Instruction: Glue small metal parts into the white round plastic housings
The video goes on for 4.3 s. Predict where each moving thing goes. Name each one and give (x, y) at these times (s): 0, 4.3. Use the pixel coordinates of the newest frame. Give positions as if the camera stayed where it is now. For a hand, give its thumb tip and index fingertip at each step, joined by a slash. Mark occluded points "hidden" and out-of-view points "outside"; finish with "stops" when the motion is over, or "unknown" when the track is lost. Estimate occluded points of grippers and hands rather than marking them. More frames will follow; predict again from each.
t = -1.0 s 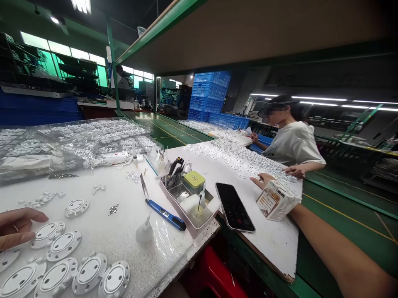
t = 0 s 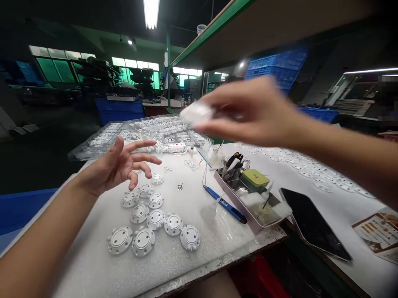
left hand: (126, 137)/(153, 142) (124, 175)/(123, 175)
right hand: (174, 137)/(186, 128) (81, 240)/(83, 207)

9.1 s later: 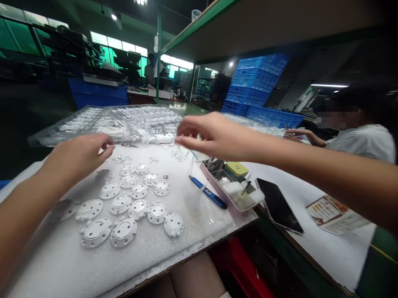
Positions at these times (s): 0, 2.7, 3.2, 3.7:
right hand: (177, 143)/(182, 141) (317, 178)/(322, 179) unknown

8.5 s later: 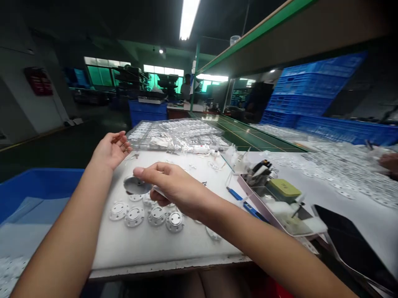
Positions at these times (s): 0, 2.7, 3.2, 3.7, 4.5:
crumpled white cloth: (163, 142) (181, 136) (163, 127) (374, 145) hidden
left hand: (124, 129)/(129, 133) (185, 140)/(181, 137) (169, 125)/(163, 122) (364, 137)/(361, 133) (349, 238)/(339, 228)

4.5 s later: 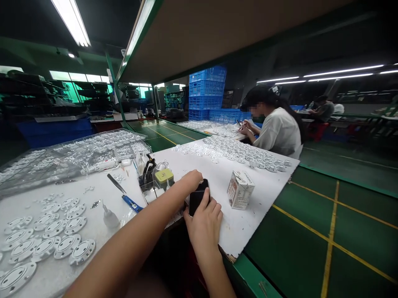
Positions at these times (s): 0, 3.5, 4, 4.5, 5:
white round plastic housing: hidden (22, 217) (18, 207) (57, 216) (76, 230)
left hand: (204, 190)/(202, 185) (20, 220)/(30, 211) (23, 215)/(29, 201) (51, 229)/(70, 207) (72, 246)/(87, 221)

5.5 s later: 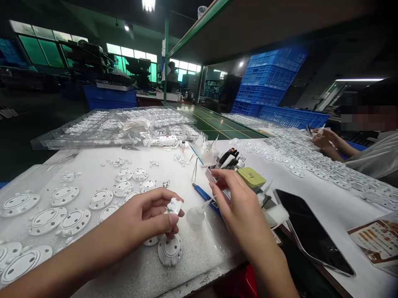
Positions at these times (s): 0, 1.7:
right hand: (214, 183)/(210, 173) (219, 170)/(222, 156)

